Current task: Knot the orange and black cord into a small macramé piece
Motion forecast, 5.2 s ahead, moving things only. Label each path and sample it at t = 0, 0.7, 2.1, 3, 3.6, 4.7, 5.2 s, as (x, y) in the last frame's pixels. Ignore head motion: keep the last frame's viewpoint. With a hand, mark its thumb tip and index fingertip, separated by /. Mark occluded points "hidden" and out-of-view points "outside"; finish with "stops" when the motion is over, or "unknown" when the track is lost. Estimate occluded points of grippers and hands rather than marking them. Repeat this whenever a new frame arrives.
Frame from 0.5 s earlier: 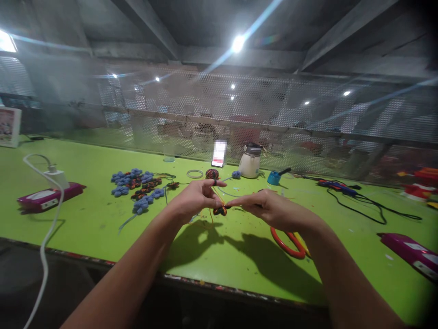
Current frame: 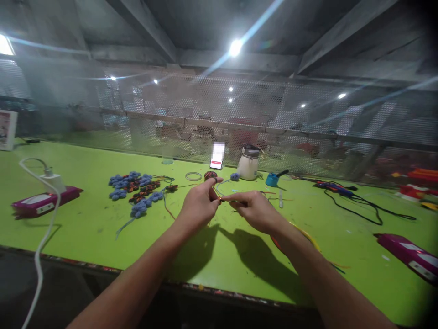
thin dark-handled crochet hook: (226, 199) hidden (226, 195) (232, 201) (244, 190) (236, 191) (236, 191)
left hand: (218, 201)/(223, 181) (218, 193)/(213, 172) (222, 196)/(225, 181) (224, 188)/(225, 171) (220, 190)/(222, 177) (222, 191)/(220, 168) (221, 191)/(214, 161)
right hand: (232, 206)/(220, 201) (233, 198)/(218, 189) (228, 199)/(219, 184) (228, 191)/(224, 179) (239, 194)/(232, 189) stops

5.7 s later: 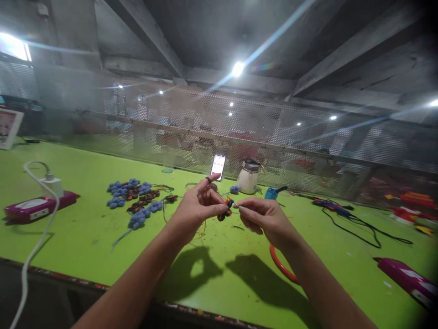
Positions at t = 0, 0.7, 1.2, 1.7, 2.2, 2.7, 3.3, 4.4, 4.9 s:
orange and black cord flower piece: (225, 209) (226, 212) (225, 221) (228, 206) (224, 209) (222, 214) (223, 217) (221, 207) (216, 208)
thin dark-handled crochet hook: (238, 207) (237, 208) (235, 213) (243, 216) (238, 205) (235, 211) hidden hidden hidden
left hand: (231, 207)/(221, 176) (233, 211)/(219, 176) (231, 223)/(231, 191) (231, 208)/(227, 181) (225, 208)/(226, 191) (227, 210)/(228, 197) (229, 213)/(230, 201) (227, 205)/(225, 188) (217, 204)/(217, 196)
right hand: (242, 210)/(235, 209) (239, 210)/(229, 198) (234, 215)/(225, 209) (237, 205)/(229, 192) (238, 210)/(227, 199) (246, 216)/(229, 209) (245, 220)/(229, 213) (230, 209)/(224, 200) (238, 216)/(221, 203)

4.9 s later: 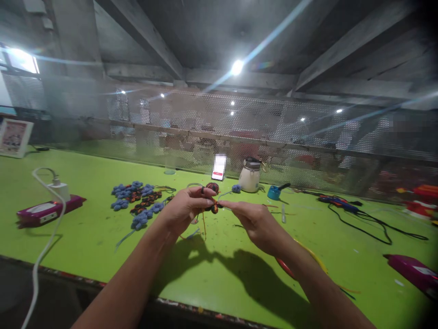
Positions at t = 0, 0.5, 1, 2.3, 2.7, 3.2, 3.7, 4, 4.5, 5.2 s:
orange and black cord flower piece: (214, 207) (218, 209) (220, 207) (222, 204) (222, 204) (221, 203) (220, 203) (220, 203) (223, 204) (227, 209)
thin dark-handled crochet hook: hidden (229, 207) (232, 205) (237, 218) (236, 201) (246, 203) (247, 204) (247, 204) (233, 204) (234, 207)
left hand: (215, 204)/(214, 195) (219, 209)/(222, 191) (225, 206)/(220, 181) (226, 201)/(225, 184) (225, 201)/(224, 183) (224, 200)/(220, 180) (223, 200)/(223, 182) (224, 200)/(223, 183) (222, 203)/(222, 191) (227, 208)/(238, 212)
right hand: (236, 214)/(219, 202) (234, 215)/(220, 204) (233, 212)/(222, 201) (231, 205)/(226, 197) (236, 206)/(228, 193) (242, 205)/(231, 198) (243, 206)/(233, 200) (243, 207)/(234, 202) (236, 205)/(230, 203) (235, 207)/(227, 198)

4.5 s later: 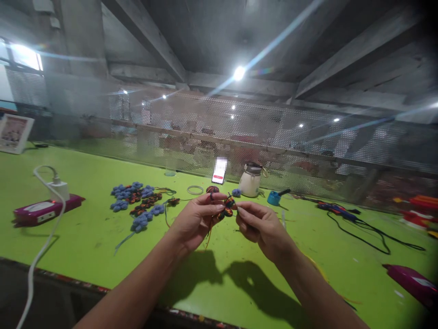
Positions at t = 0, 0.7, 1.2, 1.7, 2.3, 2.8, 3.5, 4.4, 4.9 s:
orange and black cord flower piece: (227, 208) (230, 214) (229, 210) (226, 216) (228, 218) (226, 207) (217, 213) (221, 212) (221, 214)
left hand: (226, 208)/(226, 195) (231, 213)/(242, 217) (230, 207)/(221, 185) (230, 210)/(225, 188) (233, 213)/(231, 192) (229, 207)/(220, 179) (223, 206)/(221, 189) (225, 209)/(228, 196) (224, 212)/(226, 199)
right hand: (240, 210)/(233, 208) (238, 212)/(230, 202) (241, 210)/(232, 197) (250, 219)/(233, 210) (249, 222)/(232, 214) (231, 213)/(224, 204) (242, 220)/(222, 207) (234, 215)/(225, 202) (233, 215)/(225, 204)

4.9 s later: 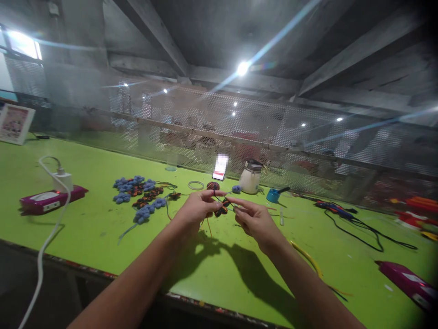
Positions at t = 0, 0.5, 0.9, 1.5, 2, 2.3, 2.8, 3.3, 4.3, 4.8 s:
orange and black cord flower piece: (222, 208) (224, 210) (225, 212) (224, 209) (224, 210) (223, 214) (226, 217) (227, 211) (225, 207) (225, 207)
thin dark-handled crochet hook: (233, 206) (233, 204) (235, 205) (235, 206) (235, 206) (237, 211) (239, 209) (238, 209) (252, 205) (243, 204)
left hand: (225, 206)/(227, 194) (225, 209)/(218, 210) (228, 209)/(222, 190) (229, 204)/(219, 179) (230, 208)/(219, 179) (225, 214)/(219, 185) (233, 214)/(224, 182) (232, 204)/(224, 179) (228, 201)/(222, 175) (228, 201)/(227, 182)
right hand: (233, 210)/(226, 199) (235, 212)/(225, 199) (237, 208)/(227, 201) (235, 211)/(224, 200) (236, 208)/(230, 194) (233, 212)/(223, 204) (236, 214)/(227, 209) (237, 205)/(231, 197) (248, 208)/(240, 203) (245, 210)/(239, 206)

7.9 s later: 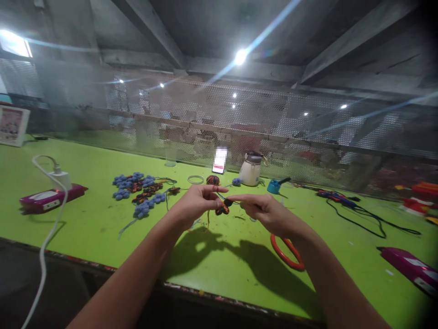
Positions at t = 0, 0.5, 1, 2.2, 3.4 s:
orange and black cord flower piece: (224, 207) (223, 206) (222, 212) (223, 197) (219, 199)
left hand: (227, 204)/(230, 193) (227, 205)/(228, 190) (229, 208)/(230, 198) (227, 195)/(228, 180) (219, 199)/(220, 193)
right hand: (244, 207)/(228, 198) (244, 207)/(228, 198) (245, 213)/(227, 206) (230, 198)/(225, 191) (234, 205)/(222, 194)

